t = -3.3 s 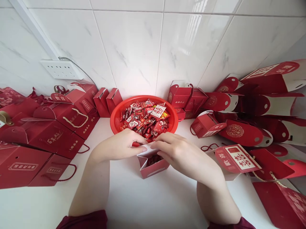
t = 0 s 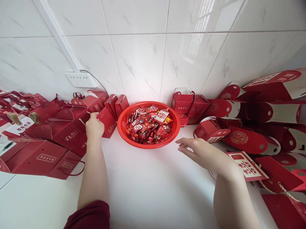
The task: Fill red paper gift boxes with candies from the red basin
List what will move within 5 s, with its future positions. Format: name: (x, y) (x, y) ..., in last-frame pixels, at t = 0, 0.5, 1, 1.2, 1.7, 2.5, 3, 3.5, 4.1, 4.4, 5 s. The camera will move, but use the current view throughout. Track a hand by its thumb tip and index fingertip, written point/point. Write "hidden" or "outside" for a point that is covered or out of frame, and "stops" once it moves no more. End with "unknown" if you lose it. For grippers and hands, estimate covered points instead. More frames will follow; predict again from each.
red double-happiness gift box with white interior: (210, 131) (210, 131) (210, 131) (210, 131) (210, 131) (210, 131) (210, 131) (209, 128) (207, 133) (197, 145) (157, 159)
right hand: (181, 147)/(176, 144) (180, 148)/(175, 145) (178, 148)/(174, 145) (178, 148)/(174, 145) (209, 136)/(205, 134) (296, 134)/(295, 127) (280, 133)/(272, 133) (218, 131)/(215, 134) (220, 131)/(211, 131) (221, 134)/(213, 131) (160, 174)/(158, 176)

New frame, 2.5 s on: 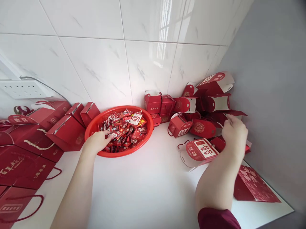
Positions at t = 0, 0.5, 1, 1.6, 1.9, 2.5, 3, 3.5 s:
red double-happiness gift box with white interior: (180, 125) (180, 125) (178, 125) (177, 130) (167, 144) (132, 168) (136, 172) (142, 169)
left hand: (114, 135)/(110, 132) (114, 135)/(111, 132) (114, 135)/(111, 132) (114, 135)/(111, 132) (114, 135)/(111, 132) (119, 151)/(112, 160) (130, 173)/(133, 167) (137, 165)/(131, 163)
right hand: (228, 120)/(228, 115) (220, 121)/(217, 122) (183, 128)/(182, 130) (184, 127)/(178, 128) (179, 131)/(173, 129) (133, 183)/(131, 187) (136, 178)/(137, 172) (148, 156)/(157, 159)

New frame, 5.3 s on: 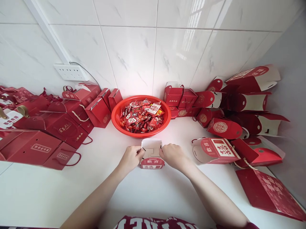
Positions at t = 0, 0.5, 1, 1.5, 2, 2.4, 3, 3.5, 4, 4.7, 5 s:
red double-happiness gift box with white interior: (152, 156) (154, 157) (155, 160) (156, 161) (159, 168) (159, 166) (159, 164) (155, 155) (151, 152) stops
left hand: (144, 150)/(137, 156) (146, 157)/(148, 161) (148, 157)/(148, 164) (152, 173)/(148, 164) (157, 180)/(152, 172) (157, 180)/(151, 172) (157, 178)/(155, 156) (152, 169)/(150, 143) unknown
right hand: (162, 150)/(164, 155) (159, 151)/(163, 155) (153, 167)/(168, 173) (152, 173)/(162, 173) (160, 156)/(156, 157) (159, 151)/(156, 143) (163, 147)/(159, 152) (162, 141)/(160, 144) (156, 139)/(154, 140) (145, 125)/(142, 125) (132, 119)/(127, 119)

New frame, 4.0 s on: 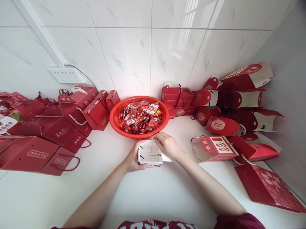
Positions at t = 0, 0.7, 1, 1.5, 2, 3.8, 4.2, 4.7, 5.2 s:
red candy packet with white emblem: hidden hidden hidden (133, 121) (149, 127) (152, 161) stops
right hand: (155, 140)/(153, 141) (143, 126)/(141, 127) (130, 121)/(125, 121) (132, 124)/(133, 126) (151, 126)/(149, 128) unknown

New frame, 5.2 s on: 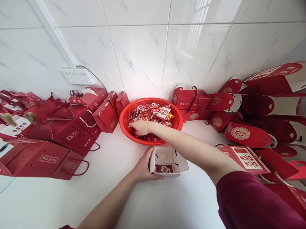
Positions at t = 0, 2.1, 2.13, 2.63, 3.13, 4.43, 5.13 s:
red double-happiness gift box with white interior: (165, 162) (169, 167) stops
orange-red wrapped candy: hidden hidden hidden hidden (225, 166) (163, 123) (166, 124)

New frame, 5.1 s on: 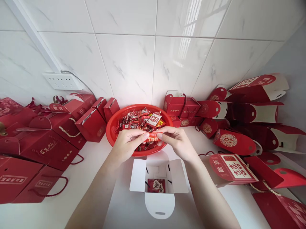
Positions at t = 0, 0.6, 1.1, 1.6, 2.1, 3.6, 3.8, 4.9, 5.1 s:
orange-red wrapped candy: (153, 136) (148, 137) (151, 134) (149, 129) (150, 131) (155, 134) (155, 134) (153, 131) (152, 132)
left hand: (149, 135)/(149, 141) (152, 139)/(151, 139) (148, 131)/(150, 140) (149, 131)/(151, 134) (149, 132)/(149, 137) (151, 133)/(148, 134) (152, 135)/(150, 138) (152, 133)/(152, 135) (151, 133)/(152, 134)
right hand: (158, 134)/(154, 136) (154, 138)/(154, 137) (158, 138)/(154, 139) (155, 130)/(154, 136) (155, 135)/(154, 140) (151, 139)/(148, 141) (150, 138)/(148, 139) (157, 131)/(156, 136) (156, 134)/(154, 139)

